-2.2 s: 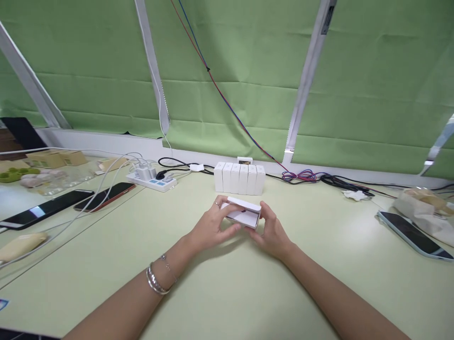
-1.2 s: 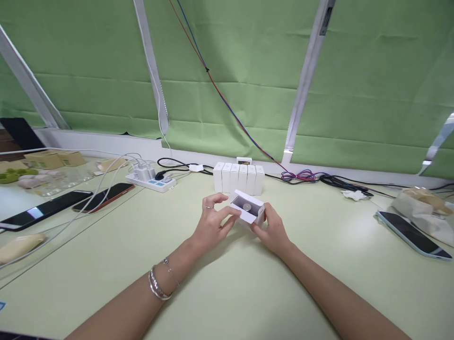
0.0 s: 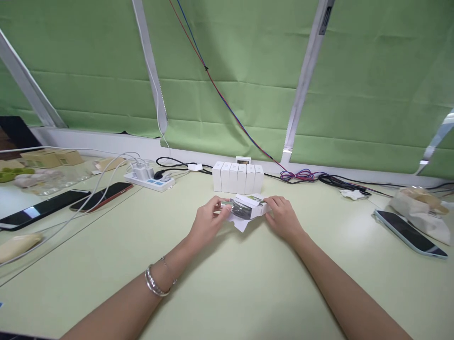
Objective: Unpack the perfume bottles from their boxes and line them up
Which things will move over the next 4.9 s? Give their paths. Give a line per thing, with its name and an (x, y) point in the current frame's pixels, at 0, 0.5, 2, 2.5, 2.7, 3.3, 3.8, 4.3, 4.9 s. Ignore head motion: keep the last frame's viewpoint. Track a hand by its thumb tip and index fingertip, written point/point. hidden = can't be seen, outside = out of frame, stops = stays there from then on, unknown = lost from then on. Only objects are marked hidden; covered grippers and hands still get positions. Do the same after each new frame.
white perfume box with light green flower picture: (257, 206) (274, 202) (281, 204) stops
white cardboard insert: (242, 214) (245, 214) (235, 209) (235, 209) (235, 209) (235, 209) (235, 209) (235, 209) (228, 223)
round glass perfume bottle: (240, 211) (234, 216) (235, 230) (234, 230) (237, 233) (234, 230) (234, 231) (239, 230) (201, 164)
small clear bottle cap: (222, 204) (219, 205) (199, 197) (196, 192) stops
left hand: (231, 205)/(231, 205) (228, 205)/(226, 210) (201, 196)/(202, 193) (216, 186)/(217, 185) (243, 221)/(230, 219) (212, 122)/(202, 139) (201, 196)/(201, 194) (232, 242)/(238, 224) (201, 166)/(194, 163)
right hand: (270, 212)/(264, 202) (286, 208)/(279, 200) (231, 239)/(234, 231) (231, 239)/(235, 230) (232, 239)/(232, 231) (231, 238)/(236, 231) (231, 238)/(236, 232) (240, 243)/(238, 221) (243, 223)/(231, 219)

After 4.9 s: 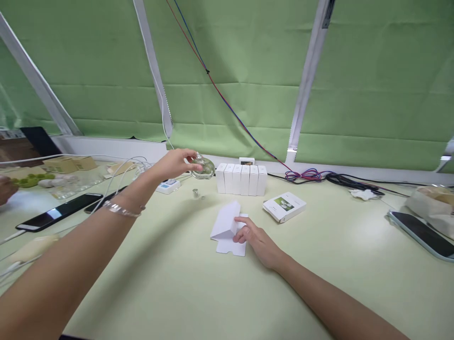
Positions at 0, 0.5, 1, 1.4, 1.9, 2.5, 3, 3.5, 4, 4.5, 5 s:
white perfume box with light green flower picture: (284, 206) (284, 206) (284, 206) (284, 206) (257, 216) (253, 217) (250, 217) (253, 229) (255, 261) (172, 201) (175, 210)
white cardboard insert: (228, 227) (228, 224) (228, 226) (232, 231) (189, 218) (181, 220) stops
round glass perfume bottle: (202, 167) (199, 185) stops
left hand: (202, 169)/(196, 165) (200, 185)/(196, 180) (205, 197)/(194, 184) (227, 236)/(234, 233) (182, 213)/(188, 215) (246, 236)/(241, 204) (242, 234)/(238, 203) (255, 240)/(250, 218) (253, 312)/(253, 265) (168, 219)/(181, 195) (168, 222)/(180, 208)
right hand: (245, 226)/(234, 221) (244, 225)/(234, 223) (243, 225)/(235, 224) (259, 217)/(250, 219) (270, 206)/(264, 207) (267, 209)/(265, 210) (268, 212)/(260, 211) (266, 219)/(259, 216) (273, 211)/(268, 218) (271, 213)/(267, 222) (270, 214)/(267, 222)

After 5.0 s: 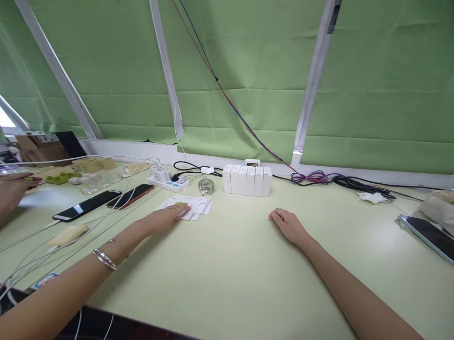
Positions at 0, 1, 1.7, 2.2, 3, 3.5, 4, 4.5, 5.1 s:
white perfume box with dark green flower picture: (227, 178) (227, 182) (248, 213) (250, 217) (249, 213) (246, 223) (276, 201) (278, 199) (271, 202)
small clear bottle cap: hidden hidden hidden hidden (248, 215) (237, 215) (229, 214) (224, 202) (219, 189)
left hand: (179, 216)/(190, 205) (228, 183)/(226, 169) (243, 209)/(236, 201) (250, 220)/(254, 210) (233, 208)/(241, 218) (245, 226)/(248, 226) (226, 215)/(228, 215) (224, 193)/(224, 191) (265, 199)/(263, 204)
right hand: (274, 213)/(271, 221) (274, 210)/(269, 216) (261, 217)/(263, 204) (261, 230)/(254, 213) (258, 227)/(256, 217) (265, 231)/(252, 218) (283, 213)/(281, 203) (283, 210)/(282, 202) (276, 215)/(273, 204)

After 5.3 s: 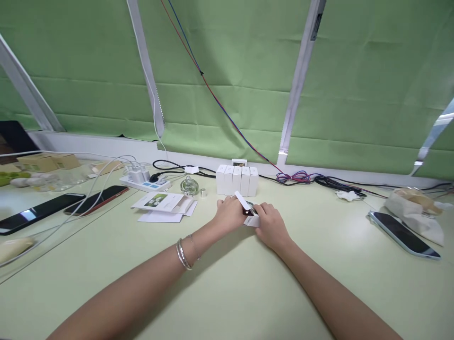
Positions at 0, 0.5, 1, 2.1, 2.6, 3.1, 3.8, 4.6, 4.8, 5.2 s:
white perfume box with dark green flower picture: (249, 212) (250, 210) (268, 207) (278, 206) stops
round glass perfume bottle: hidden hidden (235, 216) (237, 228) (237, 227) (235, 226) (235, 227) (207, 178) (210, 186) (209, 188)
left hand: (246, 214)/(244, 219) (239, 210)/(241, 213) (231, 209)/(228, 211) (235, 211)/(231, 214) (239, 210)/(230, 220) (210, 181)/(209, 177) (227, 228)/(231, 214) (202, 177)/(206, 173) (204, 185)/(207, 180) (209, 185)/(210, 170)
right hand: (261, 223)/(253, 209) (268, 219)/(258, 207) (283, 210)/(274, 197) (237, 233)/(233, 226) (237, 232)/(233, 221) (236, 232)/(234, 217) (234, 236)/(235, 220) (234, 231)/(230, 223) (234, 229)/(230, 224) (235, 229)/(229, 228)

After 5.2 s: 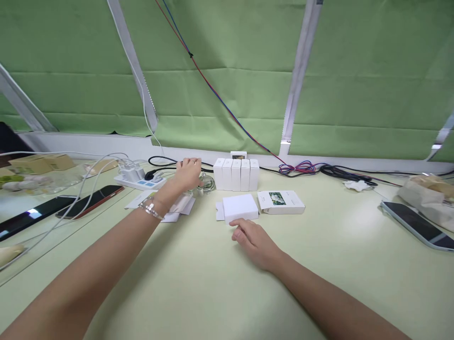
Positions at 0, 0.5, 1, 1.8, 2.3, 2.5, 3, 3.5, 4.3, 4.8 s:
white perfume box with dark green flower picture: (281, 201) (274, 200) (270, 209) (250, 216) (263, 214) (257, 219) (247, 231) (251, 233) (239, 242) (249, 250)
white cardboard insert: (238, 208) (227, 213) (217, 215) (201, 228) (114, 261) (102, 268) stops
left hand: (205, 181)/(206, 164) (226, 211)/(223, 218) (220, 217)/(219, 217) (247, 273)/(241, 232) (138, 291)/(144, 257) (185, 256)/(185, 224) (249, 249)/(246, 215) (251, 252)/(246, 213) (243, 255)/(257, 243) (227, 259)/(246, 250)
right hand: (235, 229)/(228, 227) (286, 199)/(292, 192) (289, 203)/(290, 203) (265, 213)/(260, 207) (276, 209)/(279, 196) (271, 212)/(274, 200) (260, 220)/(254, 214) (266, 224)/(260, 216) (265, 227)/(255, 222) (278, 234)/(258, 220)

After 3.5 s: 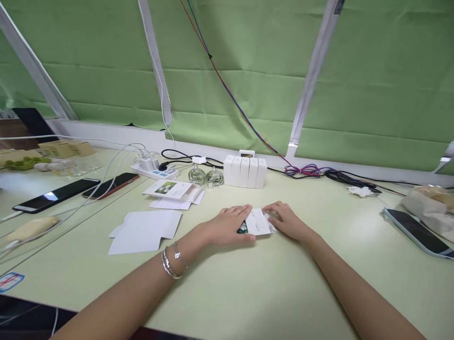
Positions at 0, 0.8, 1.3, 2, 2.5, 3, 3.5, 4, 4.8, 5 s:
white perfume box with dark green flower picture: (257, 223) (246, 230) (255, 236) (138, 236) (134, 214) stops
white perfume box with yellow picture: (228, 170) (228, 170) (228, 170) (228, 170) (228, 170) (236, 185) (247, 206) (250, 208) (247, 207) (242, 211)
left hand: (256, 239)/(252, 206) (248, 243)/(261, 234) (234, 244)/(251, 238) (93, 250)/(130, 239) (199, 167)/(205, 156) unknown
right hand: (270, 218)/(264, 210) (269, 221)/(260, 216) (281, 228)/(262, 214) (274, 220)/(266, 215) (273, 218)/(265, 215) (274, 215)/(266, 213) (252, 221)/(260, 199) (263, 212)/(266, 197) (253, 225)/(251, 209) (262, 223)/(250, 208)

